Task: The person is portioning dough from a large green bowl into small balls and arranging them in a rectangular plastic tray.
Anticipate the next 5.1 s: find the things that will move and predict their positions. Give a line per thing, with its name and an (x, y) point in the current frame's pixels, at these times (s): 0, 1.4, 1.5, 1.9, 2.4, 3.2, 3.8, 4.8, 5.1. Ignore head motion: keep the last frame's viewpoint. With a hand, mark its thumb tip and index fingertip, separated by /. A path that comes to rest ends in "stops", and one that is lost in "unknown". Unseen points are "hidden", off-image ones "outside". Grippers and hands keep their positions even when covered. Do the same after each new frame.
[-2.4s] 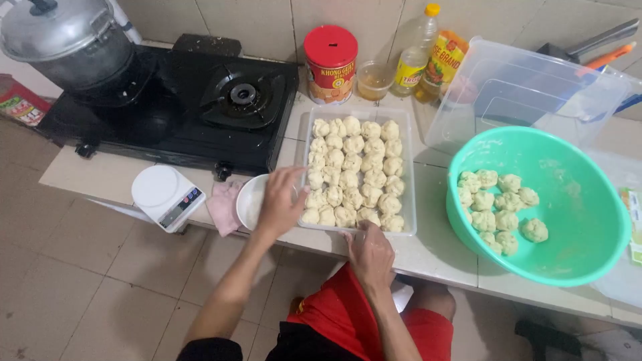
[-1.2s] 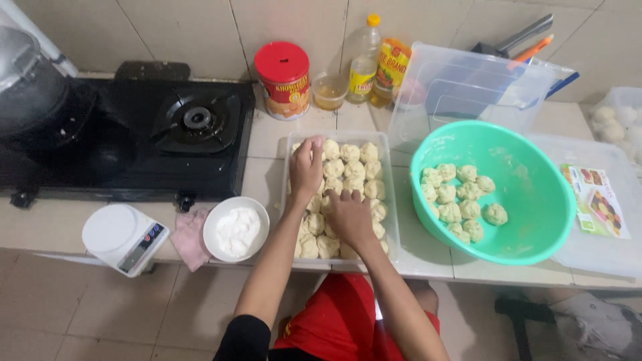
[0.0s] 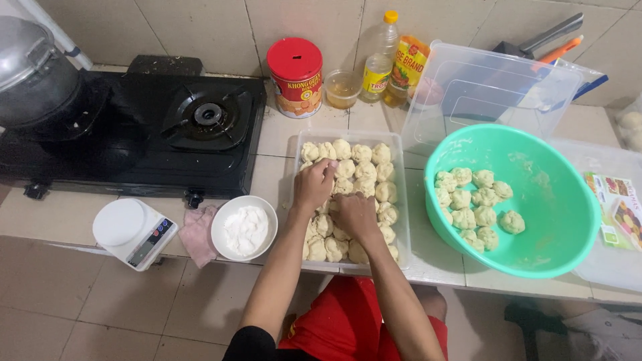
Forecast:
pale dough ball: hidden hidden hidden (332, 182) (336, 168) (335, 156) (351, 204) (300, 215) (300, 213)
left hand: (333, 163)/(335, 168) (256, 166)/(287, 153) (254, 166)/(286, 152) (282, 152)/(312, 148) (340, 135)/(345, 158) (340, 138)/(344, 156) (358, 189)/(358, 174) (321, 214)/(306, 207) (309, 206)/(310, 197)
right hand: (333, 215)/(338, 203) (298, 222)/(308, 201) (299, 223)/(307, 204) (324, 189)/(334, 165) (375, 152)/(371, 144) (347, 179)/(346, 144) (342, 222)/(359, 182) (337, 233)/(341, 217) (340, 231)/(341, 220)

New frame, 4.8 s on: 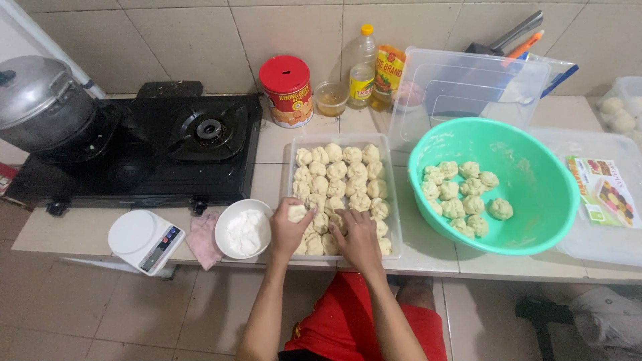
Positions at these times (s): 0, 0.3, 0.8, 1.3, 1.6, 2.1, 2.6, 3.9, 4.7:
pale dough ball: (297, 213) (297, 211) (299, 215) (300, 212) (302, 211) (303, 211) (316, 221) (346, 227) (349, 229)
left hand: (316, 210)/(302, 204) (305, 204)/(306, 195) (313, 205)/(307, 212) (302, 204)/(307, 200) (317, 210)/(308, 202) (311, 209)/(308, 193) (320, 206)/(327, 201) (356, 230)/(348, 216) (351, 234)/(348, 220)
right hand: (332, 226)/(335, 212) (334, 225)/(336, 216) (337, 225)/(337, 218) (336, 226)/(338, 218) (337, 225)/(339, 218) (336, 228)/(339, 220) (323, 241)/(341, 201) (347, 243)/(349, 207) (351, 238)/(351, 225)

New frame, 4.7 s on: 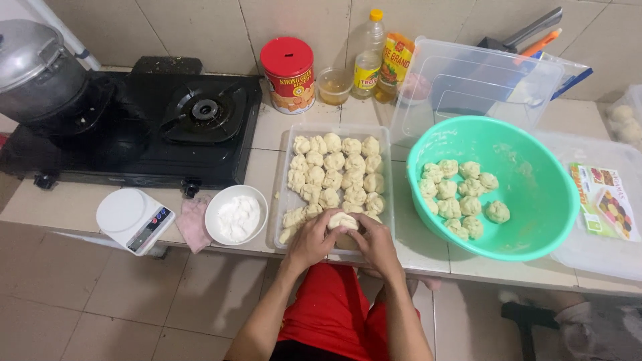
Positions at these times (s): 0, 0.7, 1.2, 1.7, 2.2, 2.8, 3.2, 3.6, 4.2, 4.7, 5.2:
left hand: (344, 226)/(342, 212) (342, 227)/(344, 214) (344, 221)/(335, 224) (344, 219)/(334, 227) (350, 228)/(347, 208) (350, 233)/(351, 207) (340, 223)/(341, 209) (352, 231)/(348, 206) (342, 226)/(346, 216) (336, 221)/(339, 214) (351, 235)/(351, 214)
right hand: (344, 231)/(345, 217) (348, 224)/(345, 210) (340, 241)/(347, 208) (339, 240)/(344, 212) (342, 235)/(346, 210) (346, 233)/(348, 214) (341, 237)/(349, 205) (353, 230)/(349, 211) (349, 226)/(349, 224) (341, 240)/(339, 205) (351, 229)/(344, 218)

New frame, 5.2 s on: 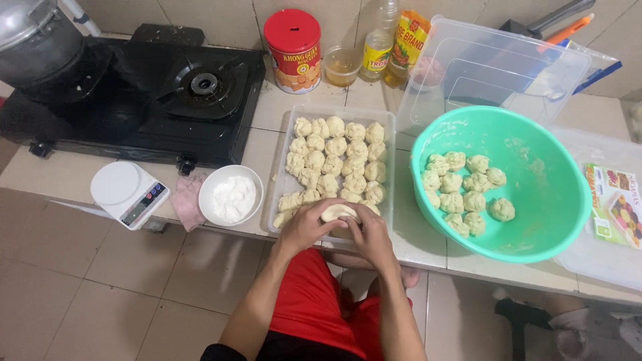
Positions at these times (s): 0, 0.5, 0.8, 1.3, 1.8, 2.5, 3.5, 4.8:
left hand: (344, 225)/(346, 203) (335, 212)/(339, 204) (344, 222)/(343, 198) (340, 217)/(338, 209) (340, 219)/(335, 216) (335, 216)/(338, 200) (343, 226)/(339, 205) (340, 220)/(341, 206)
right hand: (345, 218)/(339, 207) (337, 223)/(338, 208) (346, 221)/(343, 209) (342, 223)/(338, 204) (334, 225)/(337, 193) (344, 221)/(347, 193) (337, 227)/(335, 211) (325, 230)/(346, 194)

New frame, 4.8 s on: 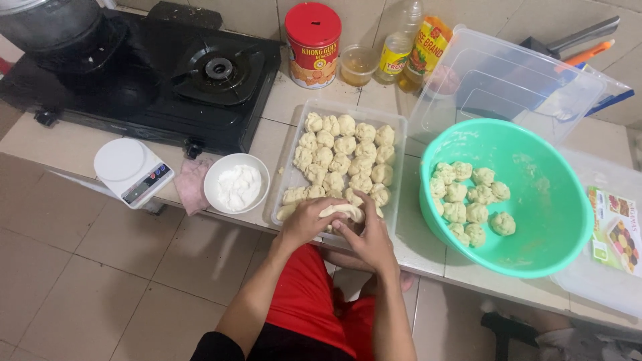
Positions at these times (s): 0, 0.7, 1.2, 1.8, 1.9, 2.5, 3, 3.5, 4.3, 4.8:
pale dough ball: (341, 212) (339, 210) (328, 201) (308, 198) (303, 196) (303, 204) (360, 226) (345, 218) (333, 217) (367, 252)
left hand: (344, 217)/(347, 203) (344, 214)/(346, 203) (344, 222)/(334, 186) (316, 185)/(312, 183) (312, 179)/(312, 182) (293, 167)/(310, 200) (315, 201)/(349, 182) (323, 200)/(341, 186) (304, 200)/(345, 196) (351, 234)/(383, 229)
right hand: (330, 226)/(353, 192) (339, 223)/(352, 194) (336, 227)/(332, 204) (364, 214)/(362, 205) (364, 215)/(361, 206) (361, 216)/(357, 209) (361, 222)/(359, 205) (358, 254)/(349, 204) (360, 248)/(353, 213) (393, 253)/(368, 249)

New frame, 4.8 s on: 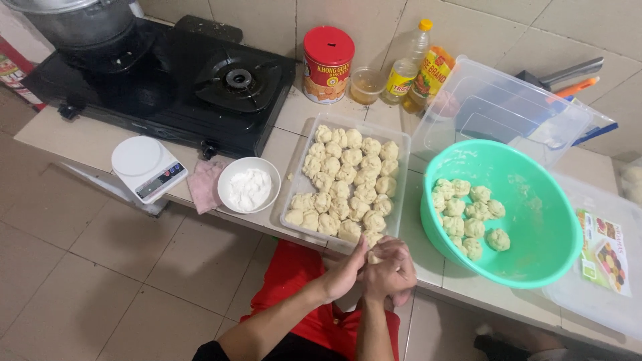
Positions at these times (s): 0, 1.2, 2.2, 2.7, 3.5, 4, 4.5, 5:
pale dough ball: (376, 257) (335, 238) (359, 239) (355, 235) (356, 230) (353, 221) (354, 229) (350, 226)
left hand: (364, 237)/(390, 237) (329, 208)/(344, 230) (365, 226)/(374, 220) (366, 222)/(369, 202) (367, 217)/(374, 203) (371, 236)/(366, 216) (368, 256)/(358, 226) (366, 239)/(357, 231)
right hand: (401, 257)/(376, 255) (364, 265)/(360, 238) (385, 265)/(369, 238) (339, 241)/(351, 215) (348, 233)/(353, 221) (349, 230)/(370, 209) (341, 234)/(360, 207) (335, 238)/(363, 204)

